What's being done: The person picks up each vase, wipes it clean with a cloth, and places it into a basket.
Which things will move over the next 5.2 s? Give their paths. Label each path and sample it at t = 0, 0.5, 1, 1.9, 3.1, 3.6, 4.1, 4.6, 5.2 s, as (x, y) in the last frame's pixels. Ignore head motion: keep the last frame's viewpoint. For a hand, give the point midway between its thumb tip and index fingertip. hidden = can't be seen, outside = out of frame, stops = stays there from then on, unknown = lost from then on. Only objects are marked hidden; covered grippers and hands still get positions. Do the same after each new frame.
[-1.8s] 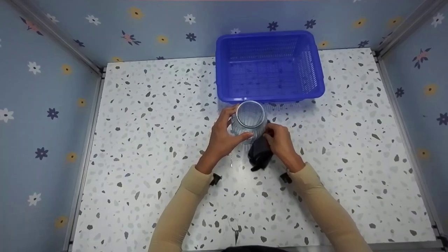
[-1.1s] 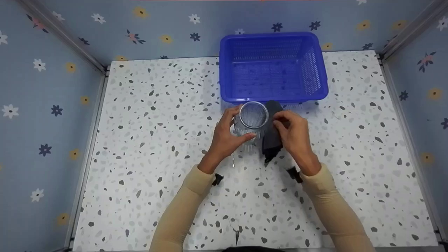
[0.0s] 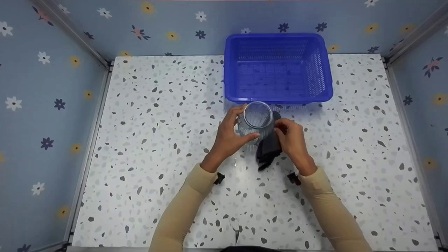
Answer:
dark grey cloth: (269, 143) (266, 152) (271, 138) (274, 132) (266, 147) (274, 134) (273, 136) (266, 149) (267, 148)

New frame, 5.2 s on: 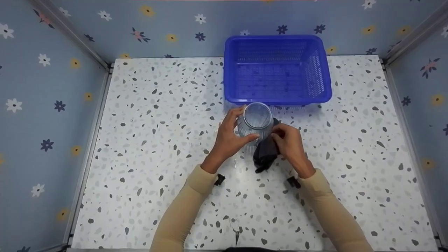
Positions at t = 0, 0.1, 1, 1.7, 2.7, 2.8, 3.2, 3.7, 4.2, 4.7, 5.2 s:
dark grey cloth: (267, 149) (268, 146) (272, 133) (271, 131) (269, 131) (269, 130) (267, 132) (267, 132) (267, 132) stops
right hand: (266, 129) (268, 127) (271, 121) stops

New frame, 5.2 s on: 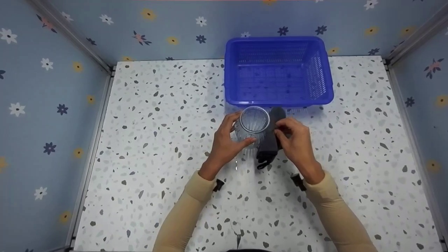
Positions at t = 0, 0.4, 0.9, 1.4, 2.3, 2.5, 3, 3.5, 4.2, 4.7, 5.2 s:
dark grey cloth: (269, 138) (267, 144) (262, 156) (265, 148) (271, 135) (271, 135) (266, 144) (264, 151) (272, 135) (271, 135) (268, 142)
right hand: (270, 125) (269, 129) (262, 139) (268, 131) (269, 120) (270, 121) (268, 128) (265, 133) (269, 120) (269, 119) (269, 126)

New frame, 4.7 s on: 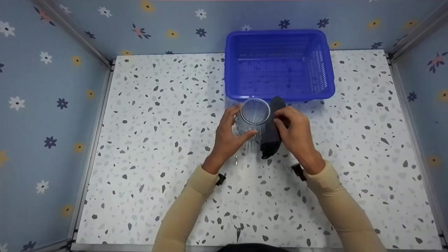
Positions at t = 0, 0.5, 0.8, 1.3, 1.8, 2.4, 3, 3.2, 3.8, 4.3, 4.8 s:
dark grey cloth: (271, 130) (269, 137) (263, 149) (264, 146) (271, 130) (271, 130) (264, 145) (263, 149) (267, 140) (271, 129) (270, 129)
right hand: (269, 114) (270, 121) (263, 129) (265, 127) (269, 114) (270, 114) (265, 126) (263, 130) (269, 122) (269, 113) (269, 114)

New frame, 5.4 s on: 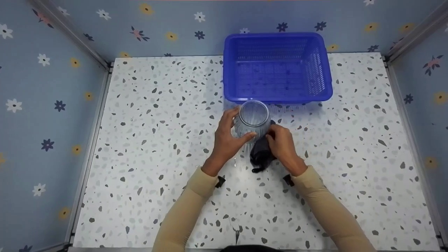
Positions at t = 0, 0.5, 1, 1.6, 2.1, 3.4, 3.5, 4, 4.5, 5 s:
dark grey cloth: (262, 151) (262, 152) (270, 131) (270, 129) (267, 131) (267, 131) (267, 131) (266, 139) (261, 151) (263, 147)
right hand: (262, 131) (262, 129) (268, 114) (268, 116) (266, 119) (266, 117) (266, 118) (267, 124) (261, 131) (263, 128)

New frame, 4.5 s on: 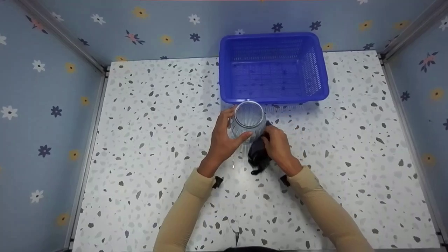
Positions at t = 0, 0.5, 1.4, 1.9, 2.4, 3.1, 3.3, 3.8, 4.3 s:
dark grey cloth: (259, 152) (260, 148) (266, 132) (264, 137) (261, 151) (267, 135) (267, 131) (266, 132) (262, 147)
right hand: (258, 132) (260, 129) (263, 117) (265, 122) (258, 132) (265, 119) (264, 116) (264, 117) (261, 127)

